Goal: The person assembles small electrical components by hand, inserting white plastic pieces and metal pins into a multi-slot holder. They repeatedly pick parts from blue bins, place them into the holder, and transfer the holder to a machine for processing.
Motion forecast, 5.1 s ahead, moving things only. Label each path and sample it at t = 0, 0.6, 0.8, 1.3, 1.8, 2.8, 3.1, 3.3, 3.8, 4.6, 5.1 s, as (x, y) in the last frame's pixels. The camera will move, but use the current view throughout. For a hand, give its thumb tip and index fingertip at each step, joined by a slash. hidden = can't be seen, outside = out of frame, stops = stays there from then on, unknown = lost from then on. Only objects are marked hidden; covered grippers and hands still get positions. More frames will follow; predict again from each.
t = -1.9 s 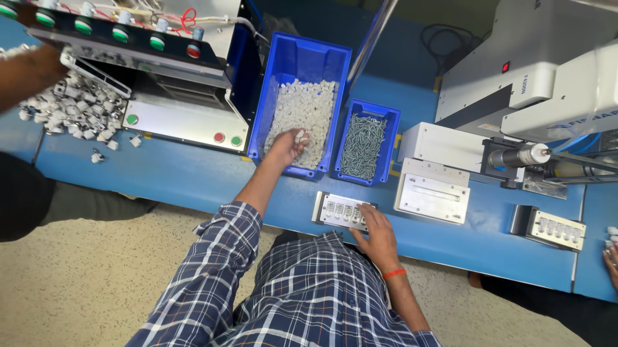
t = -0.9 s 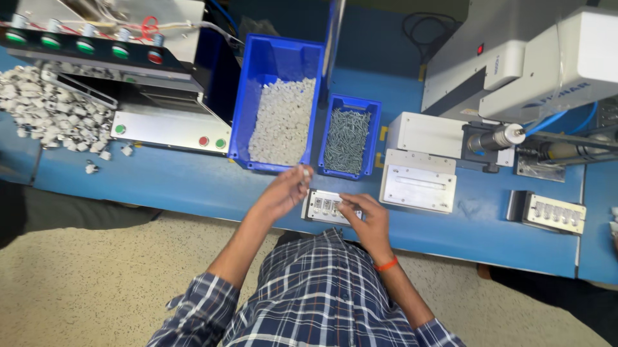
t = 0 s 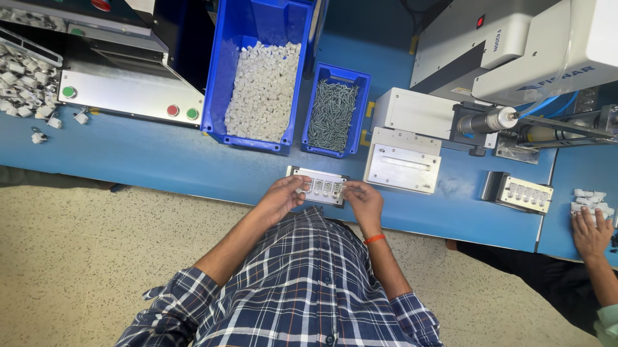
handful of small white plastic pieces: (300, 187) (299, 188) (300, 186) (316, 191) (303, 190) (306, 187) (312, 190) (310, 192) (294, 195) (301, 187) hidden
left hand: (301, 180)/(309, 183) (294, 181)/(302, 184) (298, 179)/(308, 184) (314, 185)/(323, 188) (306, 185)/(314, 182) (304, 187)/(310, 184) (310, 186)/(316, 185) (312, 183)/(319, 183) (295, 184)/(299, 187) (300, 179)/(308, 191) (300, 190)/(310, 186)
right hand: (345, 190)/(344, 184) (341, 187)/(341, 184) (341, 186)/(342, 183) (322, 196)/(324, 182) (337, 187)/(337, 183) (324, 189)/(325, 180) (313, 193)/(314, 180) (323, 187)/(322, 178) (324, 186)/(325, 181) (308, 191)/(309, 178) (322, 180)/(322, 172)

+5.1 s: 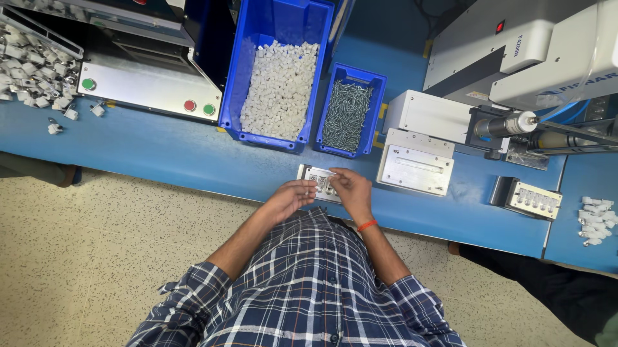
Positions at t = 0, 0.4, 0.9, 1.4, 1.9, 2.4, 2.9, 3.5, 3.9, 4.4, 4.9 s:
handful of assembled white switch components: hidden hidden hidden hidden hidden hidden hidden (317, 179) (331, 186) (312, 179) (275, 159)
left hand: (308, 188)/(317, 185) (298, 183)/(303, 185) (295, 182)/(301, 178) (301, 179)/(311, 177) (277, 126)/(274, 114) (273, 159)/(275, 152) (308, 188)/(311, 172) (320, 180)/(318, 173) (331, 190)/(333, 179) (302, 170)/(314, 166) (270, 149)/(285, 145)
right hand: (330, 179)/(331, 171) (325, 181)/(326, 177) (324, 177)/(325, 173) (305, 184)/(304, 176) (324, 176)/(323, 171) (316, 178)/(318, 175) (316, 183)/(322, 174) (343, 194)/(347, 179) (357, 196)/(357, 186) (351, 191)/(353, 179) (267, 178)/(261, 157)

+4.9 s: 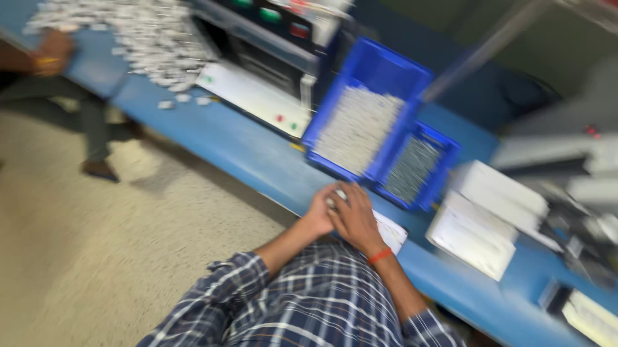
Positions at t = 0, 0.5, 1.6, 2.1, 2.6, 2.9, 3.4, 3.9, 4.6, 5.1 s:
metal five-slot holder plate: (385, 231) (385, 231) (373, 230) outside outside outside stops
metal five-slot holder plate: (591, 317) (591, 317) (591, 317) (591, 317) (591, 317) (584, 346) (552, 327) (479, 261) (486, 262) (486, 262)
handful of assembled white switch components: (337, 198) (237, 135) hidden hidden hidden hidden hidden hidden hidden hidden
left hand: (332, 186)/(347, 188) (227, 126)/(234, 119) (333, 221)/(338, 194) (371, 237)/(363, 200) (364, 243)/(344, 199) (362, 240)/(343, 197) (357, 246)/(342, 203) (365, 247)/(350, 203) (360, 244)/(343, 201) (362, 240)/(346, 197)
right hand: (329, 212)/(331, 192) (342, 201)/(348, 184) (369, 244)/(382, 220) outside/(514, 339) outside outside outside/(573, 316) (480, 282)/(496, 247) (572, 262)/(579, 254) (582, 196)/(587, 184)

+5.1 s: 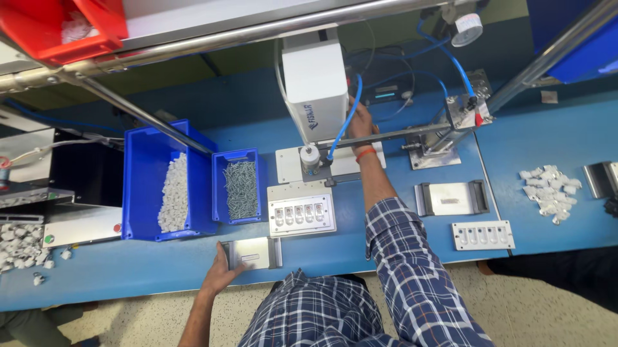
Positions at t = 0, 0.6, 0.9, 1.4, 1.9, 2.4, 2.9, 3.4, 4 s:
left hand: (248, 264)/(216, 241) (241, 259)/(224, 246) (200, 254)/(174, 261) (189, 256)/(170, 263) (191, 255)/(168, 261) (192, 253)/(170, 259) (190, 252)/(168, 257) (190, 254)/(167, 261) (186, 257)/(162, 264)
right hand: (351, 106)/(347, 95) (381, 153)/(387, 144) (394, 225)/(420, 231) (401, 245)/(422, 263) (415, 253)/(436, 271) (418, 257)/(438, 275) (419, 252)/(439, 272) (415, 248)/(438, 268) (413, 252)/(434, 272)

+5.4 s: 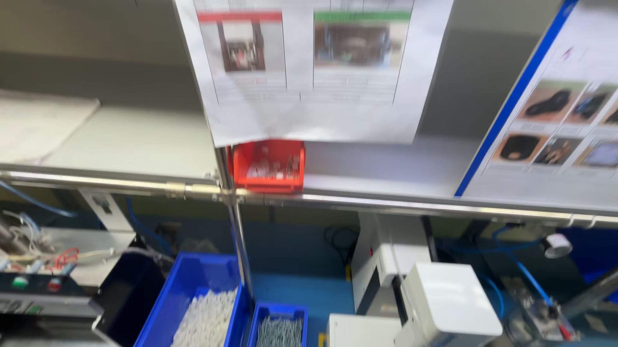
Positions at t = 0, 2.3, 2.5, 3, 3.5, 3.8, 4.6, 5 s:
right hand: (409, 331)/(435, 327) outside outside outside outside outside outside outside

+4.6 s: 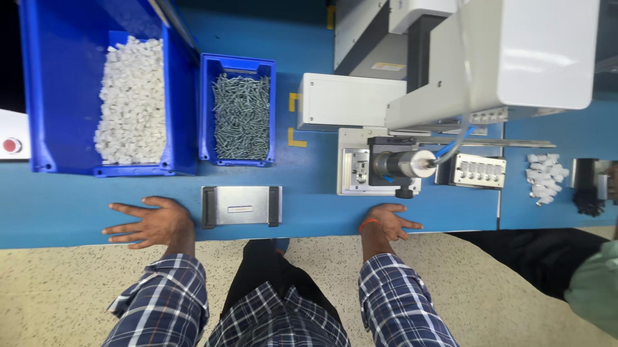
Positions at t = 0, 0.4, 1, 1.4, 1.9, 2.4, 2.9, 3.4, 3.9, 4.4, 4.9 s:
pinch of small metal springs: hidden hidden hidden hidden (259, 163) (310, 215) (318, 210) (306, 204) (301, 207) (316, 219) (326, 212)
left hand: (143, 201)/(106, 208) (144, 196)/(107, 204) (248, 144)/(252, 128) (263, 133)/(269, 125) (263, 169)/(263, 153) (310, 221)/(304, 206) (317, 216)/(315, 201) (310, 211)/(307, 201) (306, 216)/(304, 205) (317, 224)/(316, 212) (322, 229)/(326, 222)
right hand: (411, 207)/(426, 229) (407, 210)/(424, 234) (369, 213)/(409, 215) (375, 239)/(395, 227) (366, 227)/(368, 213) (317, 222)/(319, 211) (326, 214)/(323, 207) (373, 179)/(374, 175) (361, 175)/(365, 172) (327, 227)/(324, 218) (335, 209)/(329, 211)

